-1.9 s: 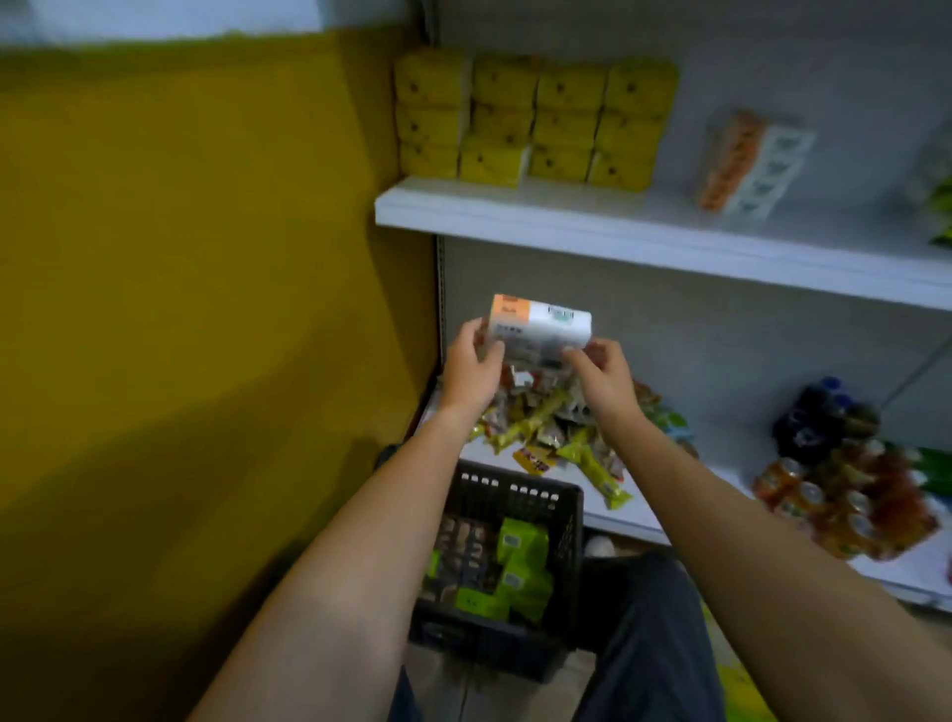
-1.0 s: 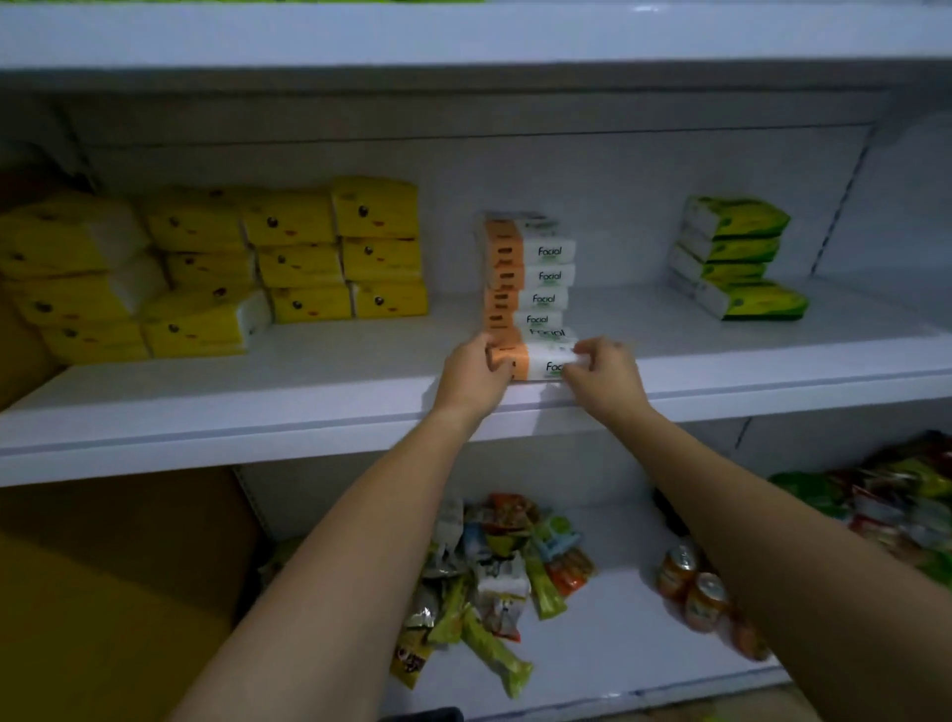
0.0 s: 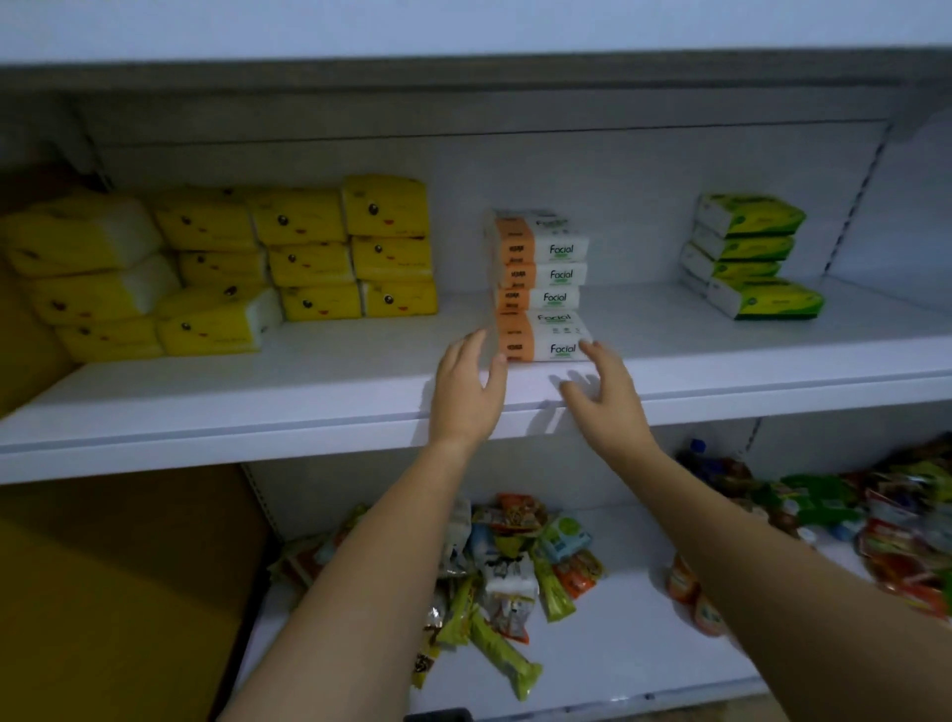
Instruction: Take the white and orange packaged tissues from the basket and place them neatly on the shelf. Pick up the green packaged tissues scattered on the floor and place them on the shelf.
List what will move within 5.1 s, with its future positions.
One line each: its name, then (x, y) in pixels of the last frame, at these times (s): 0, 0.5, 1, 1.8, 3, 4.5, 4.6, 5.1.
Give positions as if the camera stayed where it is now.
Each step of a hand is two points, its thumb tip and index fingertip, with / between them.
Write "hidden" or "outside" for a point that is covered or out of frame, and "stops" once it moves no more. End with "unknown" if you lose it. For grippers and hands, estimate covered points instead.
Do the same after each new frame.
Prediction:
left hand: (497, 353)/(482, 326) outside/(193, 715) outside outside outside outside outside outside
right hand: (564, 376)/(580, 336) outside/(333, 697) outside outside outside outside outside outside

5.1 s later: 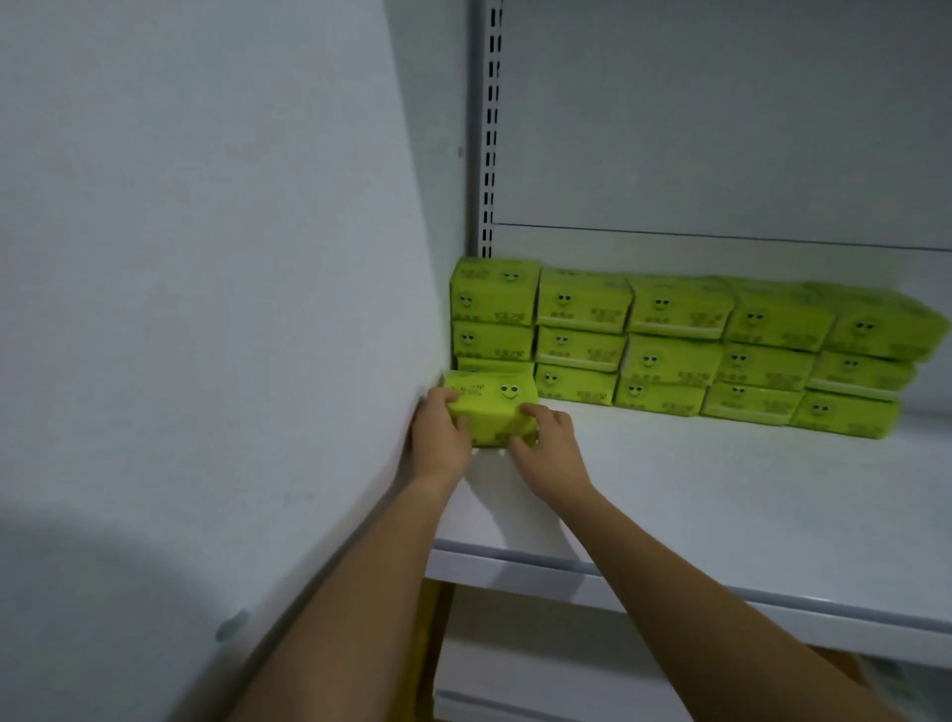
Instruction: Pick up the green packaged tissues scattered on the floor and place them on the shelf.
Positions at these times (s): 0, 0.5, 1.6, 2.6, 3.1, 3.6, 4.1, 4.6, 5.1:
green tissue pack: outside outside outside outside outside outside outside (558, 466) (490, 362)
left hand: (456, 421)/(452, 397) (470, 392)/(452, 373) outside outside outside outside outside (499, 472)/(482, 444) (459, 394)/(446, 362)
right hand: (515, 437)/(523, 403) (496, 436)/(512, 393) outside outside outside outside outside (599, 513)/(600, 448) (505, 406)/(522, 364)

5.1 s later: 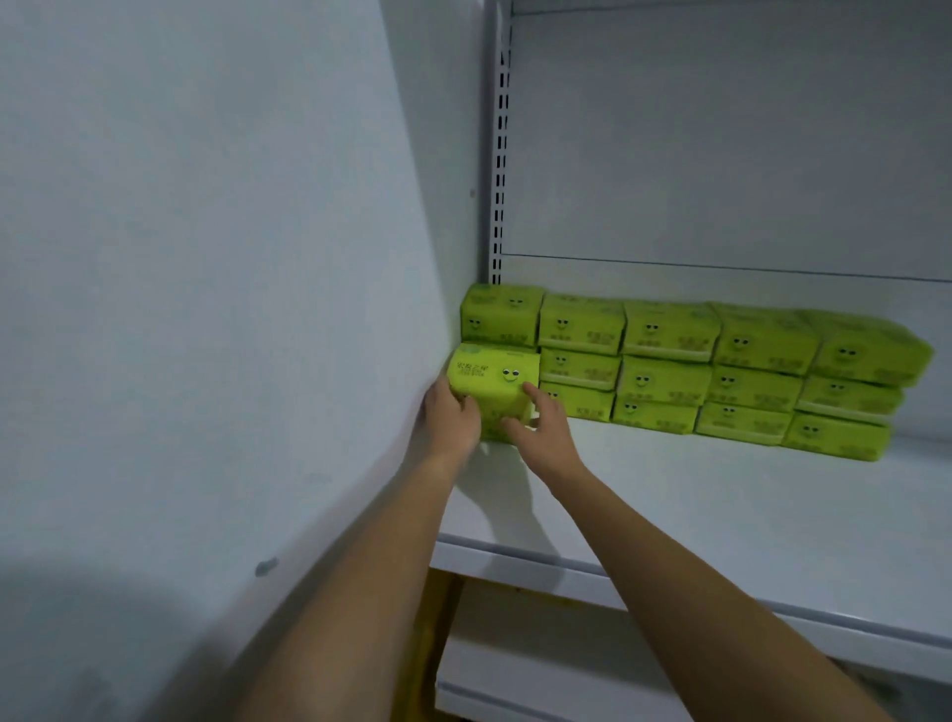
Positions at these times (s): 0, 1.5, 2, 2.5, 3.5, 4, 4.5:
green tissue pack: outside outside outside outside outside outside (572, 424)
left hand: (464, 407)/(454, 379) outside outside outside outside outside/(560, 659) (533, 424)/(534, 442)
right hand: (504, 419)/(522, 382) outside outside outside outside outside/(714, 695) (595, 451)/(609, 400)

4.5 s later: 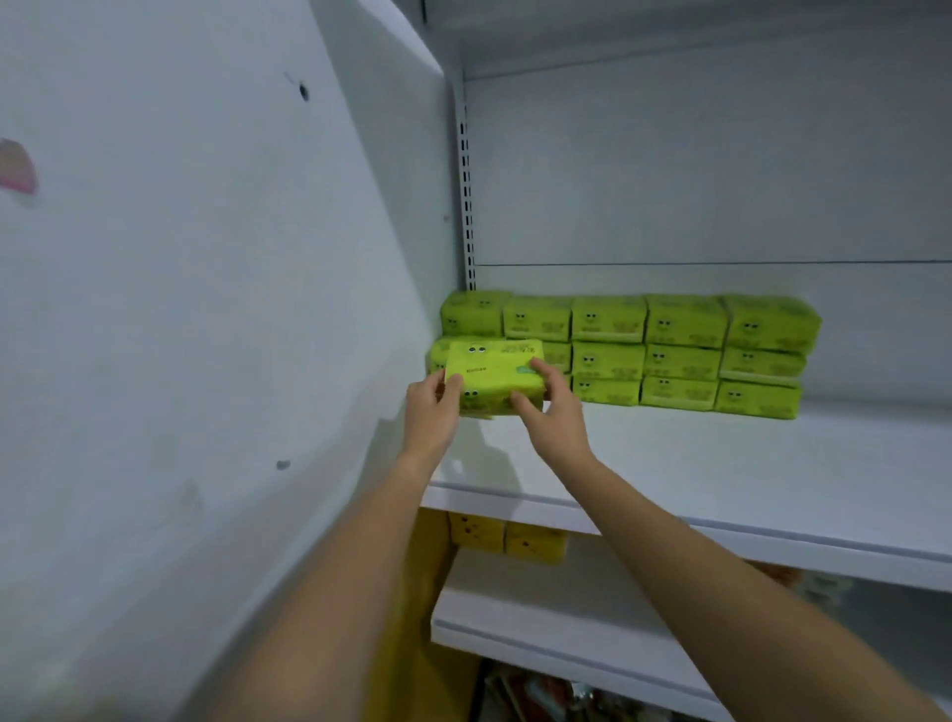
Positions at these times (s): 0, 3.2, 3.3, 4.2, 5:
green tissue pack: (494, 374) hidden hidden hidden (458, 325)
green tissue pack: hidden outside outside (552, 701) (548, 415)
right hand: (513, 392)/(527, 358) outside outside outside/(576, 654) (557, 429)/(573, 399)

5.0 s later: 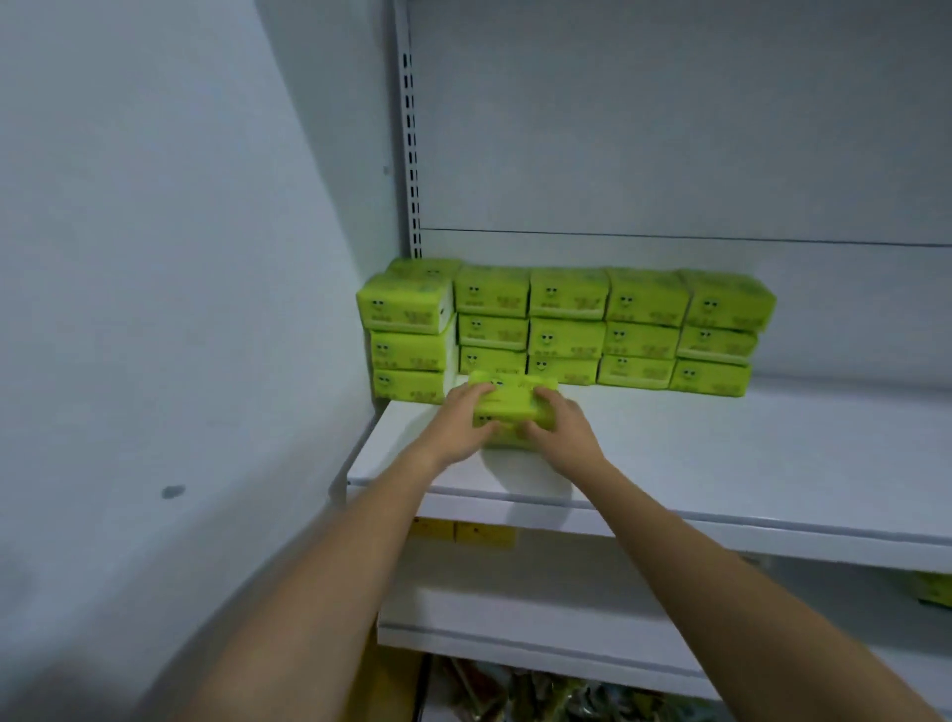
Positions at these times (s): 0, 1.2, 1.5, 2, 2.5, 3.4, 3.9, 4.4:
green tissue pack: (512, 406) (492, 384) stops
green tissue pack: outside outside outside outside outside outside (540, 637) (573, 401)
left hand: (501, 421)/(492, 384) (444, 612)/(430, 569) outside outside outside outside (498, 631)/(459, 588) (579, 431)/(551, 370)
right hand: (521, 421)/(536, 387) (491, 659)/(470, 612) outside outside outside outside outside/(555, 622) (571, 435)/(589, 387)

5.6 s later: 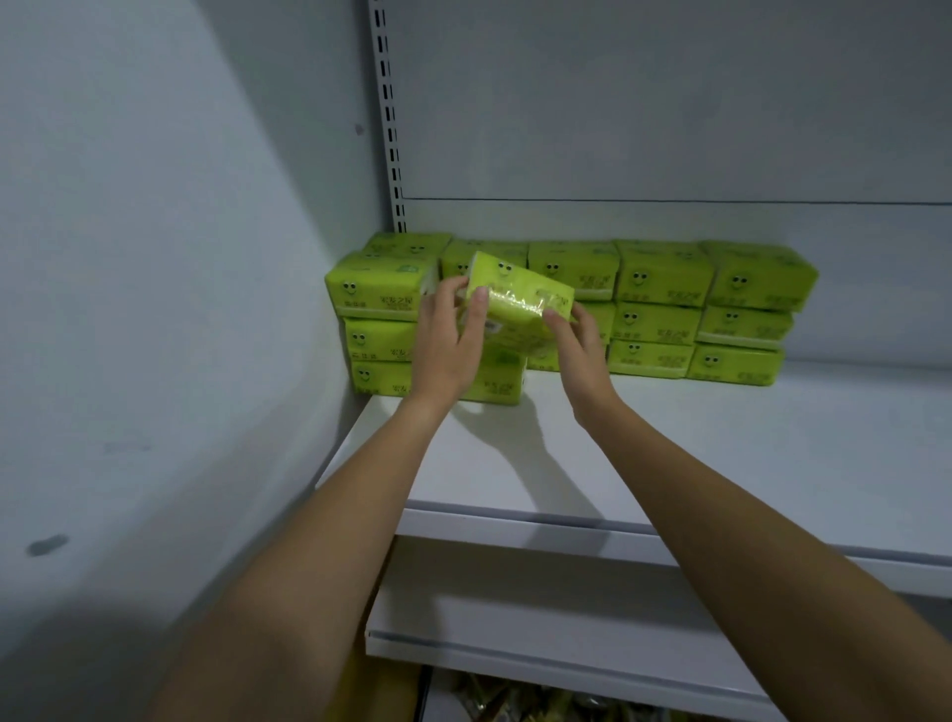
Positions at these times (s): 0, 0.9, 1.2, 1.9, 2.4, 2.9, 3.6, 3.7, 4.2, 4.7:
green tissue pack: (516, 302) (485, 342) stops
green tissue pack: outside outside outside outside outside outside outside (465, 719) (548, 350) (488, 297)
left hand: (482, 288)/(471, 280) (467, 418)/(455, 378) (438, 683)/(422, 610) outside outside outside outside outside/(380, 666) (532, 372)/(485, 328) (459, 301)/(436, 282)
right hand: (547, 312)/(557, 299) (490, 455)/(496, 407) outside/(463, 675) outside outside outside outside/(493, 710) outside/(498, 645) (574, 381)/(603, 314) (515, 329)/(534, 287)

